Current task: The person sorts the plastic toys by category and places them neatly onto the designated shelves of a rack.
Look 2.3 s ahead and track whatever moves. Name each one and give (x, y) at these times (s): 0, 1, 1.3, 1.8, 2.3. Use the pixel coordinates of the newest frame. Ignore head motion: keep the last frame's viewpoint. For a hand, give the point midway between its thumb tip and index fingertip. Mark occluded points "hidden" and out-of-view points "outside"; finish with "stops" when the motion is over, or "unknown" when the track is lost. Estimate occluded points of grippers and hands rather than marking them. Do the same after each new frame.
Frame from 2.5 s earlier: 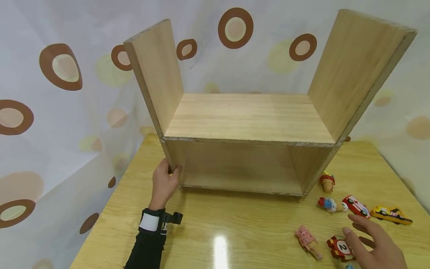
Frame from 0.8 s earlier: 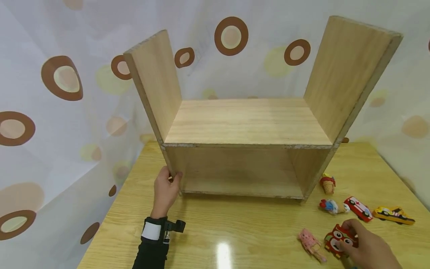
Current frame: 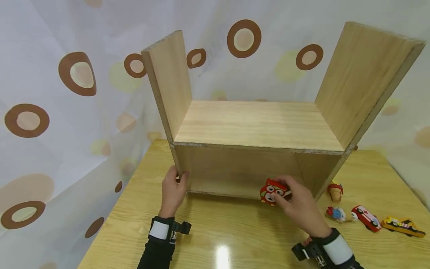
red owl toy: (273, 192) (205, 179) (200, 178) stops
right hand: (274, 185) (210, 174) (205, 173) (206, 173) (222, 176)

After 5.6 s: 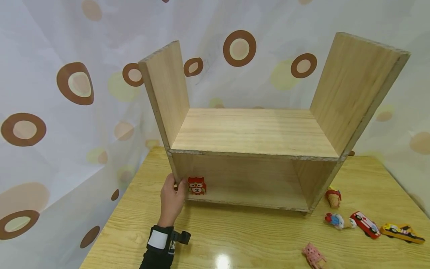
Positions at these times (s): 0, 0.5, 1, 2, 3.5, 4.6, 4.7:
blue owl toy: hidden hidden (333, 242) (243, 190) (216, 187) stops

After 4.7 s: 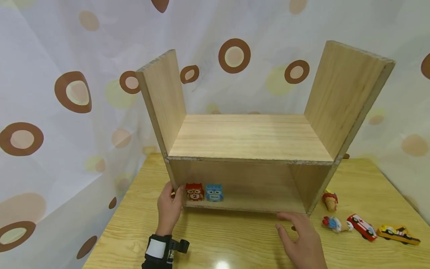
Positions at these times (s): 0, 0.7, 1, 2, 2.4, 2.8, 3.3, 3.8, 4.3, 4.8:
red and white toy ambulance: (362, 226) (362, 226) (362, 226) (362, 226) (360, 228) (358, 229) (360, 226) (362, 219) (328, 222) (284, 210)
right hand: (279, 216) (361, 227) (370, 230) (365, 214) unknown

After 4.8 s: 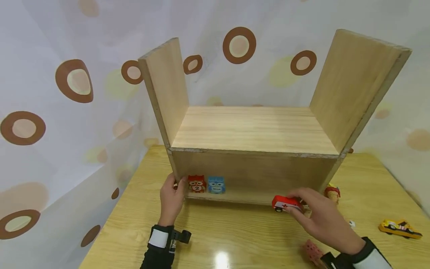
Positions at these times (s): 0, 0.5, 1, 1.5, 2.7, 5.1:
red and white toy ambulance: (287, 204) (256, 196) (241, 189) stops
right hand: (287, 202) (258, 192) (244, 185) (243, 185) (293, 206) (396, 227)

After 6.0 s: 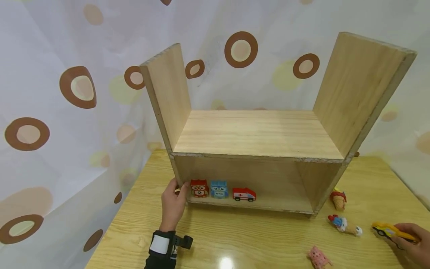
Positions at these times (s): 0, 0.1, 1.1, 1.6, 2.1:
yellow toy vehicle: (391, 231) (390, 230) (294, 206) (281, 194) (274, 195)

